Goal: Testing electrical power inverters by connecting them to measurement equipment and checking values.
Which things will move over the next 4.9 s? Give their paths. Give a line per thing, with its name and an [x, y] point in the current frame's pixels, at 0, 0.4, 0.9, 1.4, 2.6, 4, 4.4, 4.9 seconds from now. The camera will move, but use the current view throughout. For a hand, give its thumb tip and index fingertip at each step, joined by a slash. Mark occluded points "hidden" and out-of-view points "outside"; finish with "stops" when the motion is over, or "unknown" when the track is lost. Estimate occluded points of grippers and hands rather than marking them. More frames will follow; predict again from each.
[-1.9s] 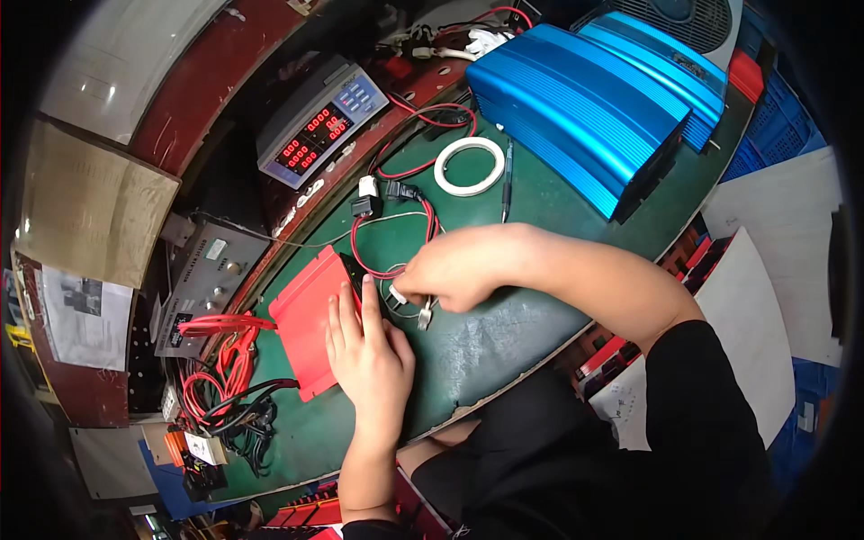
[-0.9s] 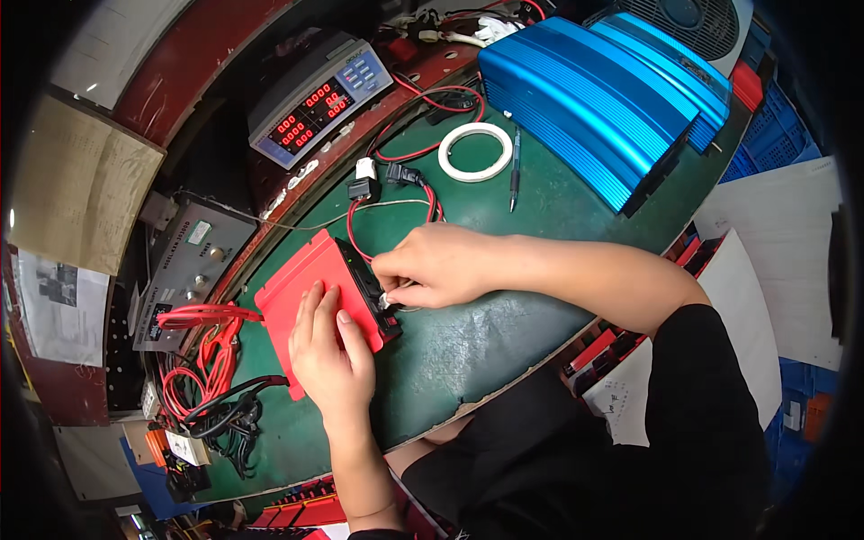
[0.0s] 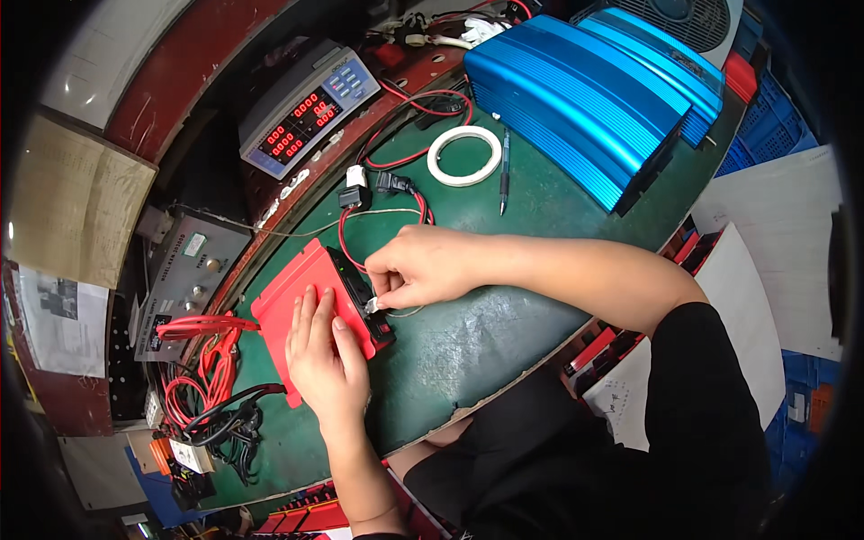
red power inverter: [311, 316] [313, 315] [311, 318] [314, 314] [316, 317] [331, 320] stops
black wired switch with red rocker: [391, 182] [391, 182] [391, 182] [391, 182] [397, 182] [405, 167] [411, 172] [394, 184]
left hand: [337, 321]/[326, 292] [340, 319]/[330, 291] [341, 320]/[331, 293] [345, 318]/[334, 290] [397, 307]/[343, 281] [237, 287]/[264, 277] [233, 290]/[213, 295] [246, 282]/[211, 288]
right hand: [388, 304]/[392, 292] [393, 308]/[395, 296] [399, 301]/[378, 288] [416, 290]/[400, 264] [384, 186]/[380, 177] [403, 176]/[386, 160] [419, 166]/[401, 143] [400, 197]/[377, 159]

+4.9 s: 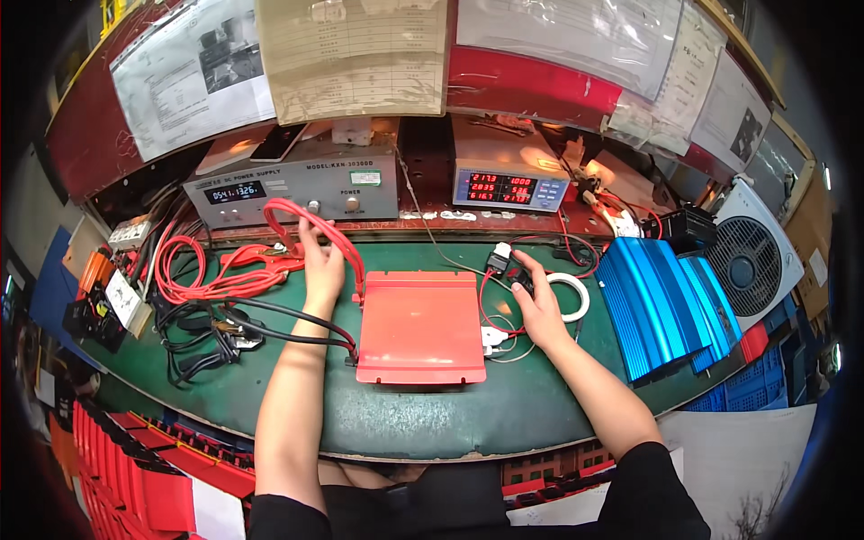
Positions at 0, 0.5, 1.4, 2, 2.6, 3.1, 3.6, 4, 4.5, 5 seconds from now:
left hand: [338, 237]/[304, 210] [335, 232]/[308, 209] [331, 232]/[303, 211] [323, 227]/[294, 206] [324, 226]/[294, 205] [321, 226]/[292, 205] [322, 227]/[292, 205] [322, 227]/[292, 205] [329, 231]/[295, 206] [333, 234]/[297, 208]
right hand: [516, 287]/[520, 252] [513, 296]/[514, 260] [508, 298]/[510, 263] [499, 297]/[503, 262] [499, 298]/[504, 263] [496, 300]/[501, 264] [494, 301]/[500, 267] [496, 302]/[501, 268] [501, 304]/[503, 270] [502, 306]/[503, 272]

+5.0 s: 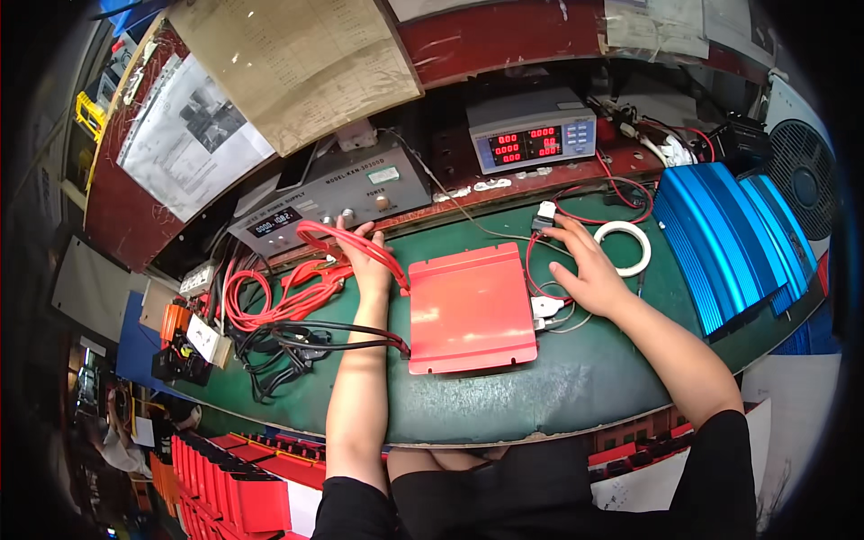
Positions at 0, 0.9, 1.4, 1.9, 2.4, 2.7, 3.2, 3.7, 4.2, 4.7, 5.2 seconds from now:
right hand: [557, 267]/[550, 231] [558, 269]/[550, 233] [554, 269]/[547, 235] [555, 273]/[547, 240] [554, 274]/[546, 245] stops

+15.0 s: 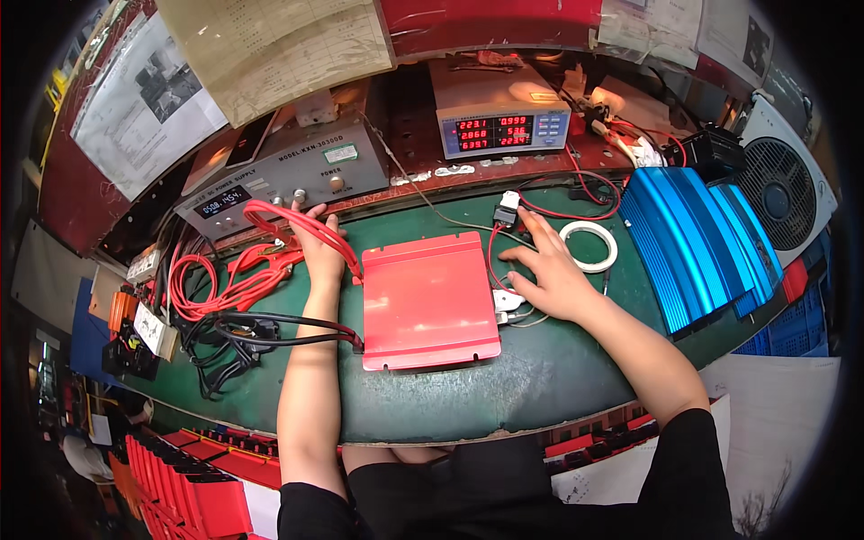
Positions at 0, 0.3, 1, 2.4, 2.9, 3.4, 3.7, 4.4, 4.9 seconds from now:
left hand: [332, 217]/[296, 201] [332, 220]/[297, 204] [327, 219]/[291, 204] [341, 258]/[343, 275] [354, 258]/[358, 276] [359, 261]/[364, 269] [351, 261]/[359, 273] [355, 255]/[362, 266] [357, 259]/[364, 265]
right hand: [516, 278]/[508, 256] [516, 279]/[508, 258] [531, 248]/[534, 217] [511, 311]/[513, 286] [520, 312]/[519, 290] [519, 312]/[509, 288] stops

